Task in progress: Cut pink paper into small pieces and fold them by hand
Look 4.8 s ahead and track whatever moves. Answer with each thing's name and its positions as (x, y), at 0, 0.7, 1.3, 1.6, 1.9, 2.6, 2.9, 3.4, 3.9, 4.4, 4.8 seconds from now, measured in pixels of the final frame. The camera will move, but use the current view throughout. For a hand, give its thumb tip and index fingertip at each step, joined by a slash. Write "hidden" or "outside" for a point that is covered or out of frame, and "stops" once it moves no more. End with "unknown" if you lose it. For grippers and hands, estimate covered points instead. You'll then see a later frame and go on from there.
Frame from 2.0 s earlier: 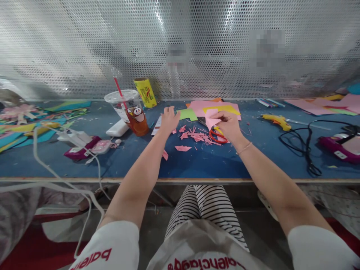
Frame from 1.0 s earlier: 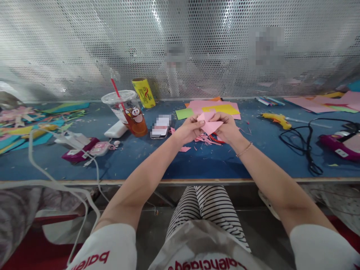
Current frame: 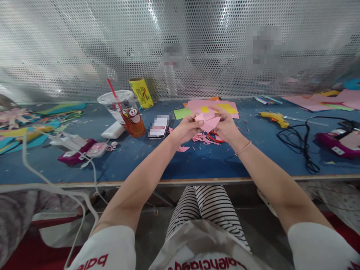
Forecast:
left hand: (204, 122)/(201, 121) (209, 123)/(210, 117) (206, 120)/(209, 120) (206, 120)/(209, 119) (205, 120)/(206, 120) (207, 121)/(206, 120) (206, 121)/(205, 120) (204, 119)/(205, 122) (205, 118)/(206, 116) (204, 118)/(206, 115) (205, 119)/(208, 118)
right hand: (207, 123)/(208, 111) (206, 120)/(211, 114) (206, 122)/(206, 120) (207, 121)/(207, 118) (205, 122)/(205, 120) (205, 123)/(203, 117) (208, 121)/(206, 116) (206, 122)/(203, 117) (207, 121)/(204, 117) (207, 119)/(204, 117) (205, 121)/(203, 114)

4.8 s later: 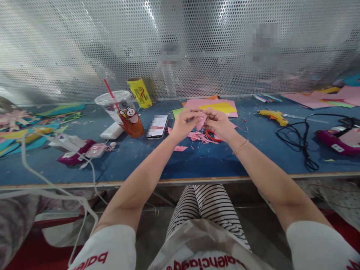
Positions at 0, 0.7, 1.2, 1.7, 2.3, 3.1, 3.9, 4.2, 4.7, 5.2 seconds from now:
left hand: (202, 119)/(205, 117) (202, 117)/(201, 112) (197, 114)/(196, 114) (198, 114)/(195, 115) (199, 114)/(196, 116) (201, 116)/(198, 118) (203, 119)/(199, 121) (203, 119)/(199, 121) (203, 120)/(199, 122) (206, 122)/(200, 121)
right hand: (202, 121)/(200, 114) (204, 118)/(206, 111) (202, 125)/(202, 121) (203, 126)/(199, 123) (201, 127)/(198, 126) (202, 122)/(202, 117) (203, 123)/(206, 123) stops

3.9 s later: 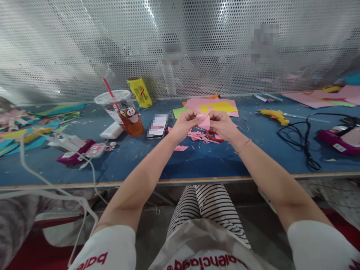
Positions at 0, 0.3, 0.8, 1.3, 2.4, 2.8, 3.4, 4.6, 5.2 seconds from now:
small folded pink paper: (204, 121) (204, 121) (204, 122) (203, 122) (202, 124) (202, 124) (203, 123) (205, 122) (211, 112)
left hand: (205, 118)/(200, 121) (204, 118)/(200, 121) (205, 119)/(200, 121) (208, 122)/(201, 120) (206, 120)/(198, 122) (206, 120)/(198, 121) (205, 118)/(200, 123) (200, 116)/(203, 120) (205, 119)/(205, 113)
right hand: (204, 123)/(207, 123) (204, 122)/(206, 123) (203, 124)/(207, 124) (204, 123)/(206, 124) (206, 126)/(202, 124) (204, 125)/(201, 124) (204, 125)/(200, 122) (205, 121)/(203, 120) (213, 112)/(213, 105)

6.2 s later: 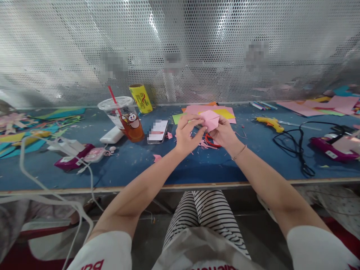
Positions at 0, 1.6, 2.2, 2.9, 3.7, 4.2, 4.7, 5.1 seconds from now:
left hand: (206, 128)/(204, 123) (209, 130)/(209, 121) (200, 123)/(198, 117) (202, 125)/(207, 120) (204, 126)/(203, 121) (205, 126)/(207, 121) (202, 123)/(203, 121) (205, 124)/(204, 124)

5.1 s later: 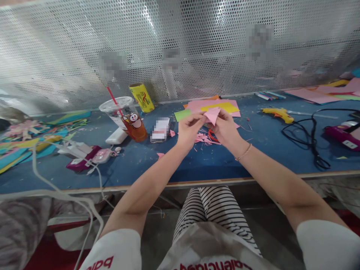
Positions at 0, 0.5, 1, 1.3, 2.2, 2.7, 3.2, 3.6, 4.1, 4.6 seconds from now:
left hand: (206, 119)/(206, 119) (206, 119)/(204, 117) (204, 119)/(205, 119) (206, 121)/(206, 119) (207, 122)/(206, 119) (205, 121)/(203, 118) (204, 117)/(205, 122) (204, 114)/(205, 117) (204, 114)/(203, 112) (208, 115)/(205, 109)

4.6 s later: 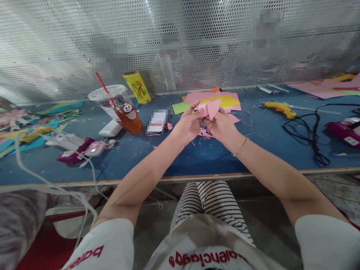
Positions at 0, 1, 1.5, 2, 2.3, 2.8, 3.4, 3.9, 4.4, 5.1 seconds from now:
small folded pink paper: (210, 110) (208, 110) (207, 111) (204, 111) (201, 112) (201, 112) (204, 114) (206, 111) (204, 110) (202, 111)
left hand: (207, 107)/(205, 101) (201, 105)/(200, 100) (206, 110)/(205, 111) (204, 110)/(202, 110) (201, 111)/(200, 110) (198, 108)/(199, 107) (203, 113)/(200, 111) (206, 118)/(206, 113) (203, 112)/(202, 110) (200, 109)/(198, 109)
right hand: (205, 108)/(207, 107) (203, 109)/(205, 109) (205, 112)/(206, 113) (205, 116)/(205, 116) (204, 118)/(202, 113) (203, 116)/(205, 116) (209, 115)/(208, 116) (210, 112)/(206, 112) (207, 109)/(206, 104) (207, 108)/(208, 103)

